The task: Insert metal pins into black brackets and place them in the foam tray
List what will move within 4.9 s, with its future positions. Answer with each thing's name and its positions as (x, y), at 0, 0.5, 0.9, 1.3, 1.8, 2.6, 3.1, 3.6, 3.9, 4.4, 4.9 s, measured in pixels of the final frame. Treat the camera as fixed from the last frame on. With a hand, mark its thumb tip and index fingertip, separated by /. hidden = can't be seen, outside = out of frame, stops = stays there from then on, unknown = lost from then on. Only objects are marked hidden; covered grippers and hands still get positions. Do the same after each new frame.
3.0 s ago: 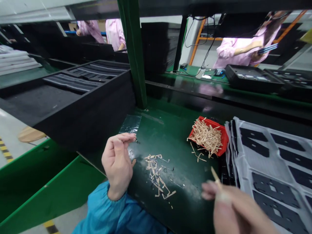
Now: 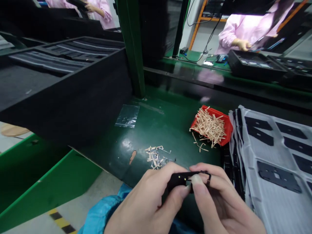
black plastic bracket: (187, 181) (183, 178) (172, 173) (180, 180) (184, 176) outside hidden outside outside outside (212, 229)
thin bent black metal pin: (202, 177) (194, 178) (206, 169) hidden hidden hidden hidden hidden hidden hidden hidden
left hand: (183, 186)/(193, 180) (172, 176)/(181, 188) (158, 159)/(160, 189) (167, 163)/(168, 192) (193, 168)/(181, 175) outside outside unknown
right hand: (194, 181)/(192, 185) (190, 177)/(187, 178) (212, 174)/(207, 177) (203, 178)/(199, 171) (198, 188)/(198, 189) (227, 233)/outside outside outside outside (228, 223)/outside (215, 219)/(208, 222)

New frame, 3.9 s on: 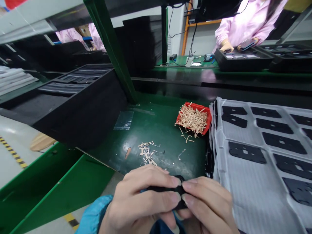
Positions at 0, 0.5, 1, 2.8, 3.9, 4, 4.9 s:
black plastic bracket: (170, 192) (166, 182) (154, 174) (154, 169) (176, 102) stops
thin bent black metal pin: hidden hidden hidden hidden hidden (179, 155) (168, 164)
left hand: (176, 210)/(183, 204) (171, 189)/(172, 194) (160, 187)/(161, 182) (155, 184)/(163, 182) (173, 156)/(178, 155) (168, 153)/(174, 155) (164, 155)/(166, 162)
right hand: (186, 201)/(186, 204) (179, 181)/(171, 192) (171, 179)/(168, 183) (172, 173)/(168, 185) unknown

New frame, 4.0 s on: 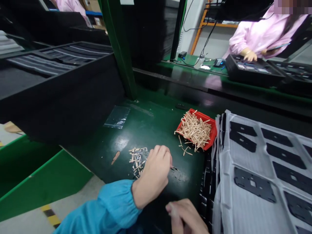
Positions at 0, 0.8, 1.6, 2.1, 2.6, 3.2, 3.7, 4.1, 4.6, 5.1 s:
black plastic bracket: (254, 185) (254, 185) (254, 185) (254, 185) (254, 185) (258, 183) (262, 188) (170, 126) (163, 185) (160, 189)
thin bent black metal pin: (174, 168) (160, 180) (132, 146) (147, 178) (156, 187) (167, 196) (169, 191) (170, 185) (173, 177) (167, 188)
left hand: (162, 164)/(169, 167) (157, 169)/(159, 178) (129, 143)/(135, 149) unknown

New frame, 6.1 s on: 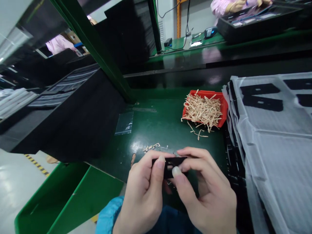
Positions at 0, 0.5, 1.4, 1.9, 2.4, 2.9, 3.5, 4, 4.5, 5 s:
black plastic bracket: (171, 166) (176, 161) (178, 161) (179, 170) (174, 168) (171, 168) (186, 177) (184, 185) (188, 177) (181, 187)
left hand: (166, 156)/(173, 159) (166, 151)/(167, 157) (172, 151)/(173, 160) (172, 155)/(171, 165) (181, 162)/(173, 162) (163, 156)/(168, 165) (186, 178)/(196, 179) (184, 186)/(199, 188) (188, 173)/(201, 182) (186, 188)/(198, 184)
right hand: (177, 171)/(181, 174) (184, 159)/(183, 165) (186, 159)/(183, 170) (194, 163)/(183, 171) (190, 167)/(188, 173) (185, 167)/(177, 165) (204, 170)/(199, 180) (204, 178)/(196, 185) (211, 175)/(200, 186) (207, 187)/(202, 190)

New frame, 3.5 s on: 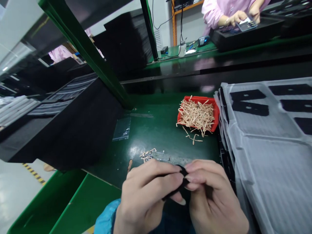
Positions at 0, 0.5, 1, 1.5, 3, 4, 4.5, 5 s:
black plastic bracket: (172, 183) (165, 192) (172, 183) (159, 193) hidden (175, 96) hidden hidden
thin bent black metal pin: hidden hidden hidden hidden hidden (157, 150) (162, 151) (166, 147)
left hand: (177, 184)/(185, 185) (173, 192)/(186, 194) (179, 178)/(190, 188) (175, 194)/(183, 189) (169, 94)/(166, 90) (153, 149)/(155, 153) (163, 146)/(169, 148) (168, 145)/(173, 146)
right hand: (194, 176)/(189, 185) (192, 184)/(184, 190) (201, 180)/(190, 191) (193, 192)/(190, 195) (174, 163)/(170, 168) (178, 162)/(175, 166) (169, 167)/(162, 167) (172, 166)/(164, 163)

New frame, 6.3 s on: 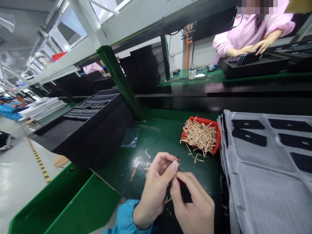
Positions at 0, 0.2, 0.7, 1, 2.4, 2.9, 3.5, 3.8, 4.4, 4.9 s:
black plastic bracket: (249, 138) (249, 138) (249, 138) (249, 138) (249, 138) (249, 138) (260, 133) (188, 119) (160, 174) (169, 178)
thin bent black metal pin: (177, 162) (180, 170) (144, 150) (150, 149) (199, 174) (173, 174) (173, 174) (173, 174) (173, 175) (178, 171)
tan backing paper strip: hidden hidden (183, 165) (186, 148) hidden hidden hidden hidden hidden hidden
left hand: (178, 163)/(175, 163) (183, 169)/(185, 173) (140, 146)/(141, 146) (143, 149)/(138, 140) (143, 161)/(144, 150) (141, 146)/(143, 140) (260, 140)/(265, 133) (207, 122)/(204, 124) (163, 176)/(164, 176) (172, 181)/(178, 171)
right hand: (177, 180)/(172, 178) (182, 181)/(177, 179) (183, 184)/(179, 181) (184, 162)/(187, 150) (197, 177)/(199, 176) (175, 179)/(174, 177) (168, 180)/(162, 178) (158, 193)/(152, 194) (169, 175)/(168, 178) (175, 173)/(174, 179)

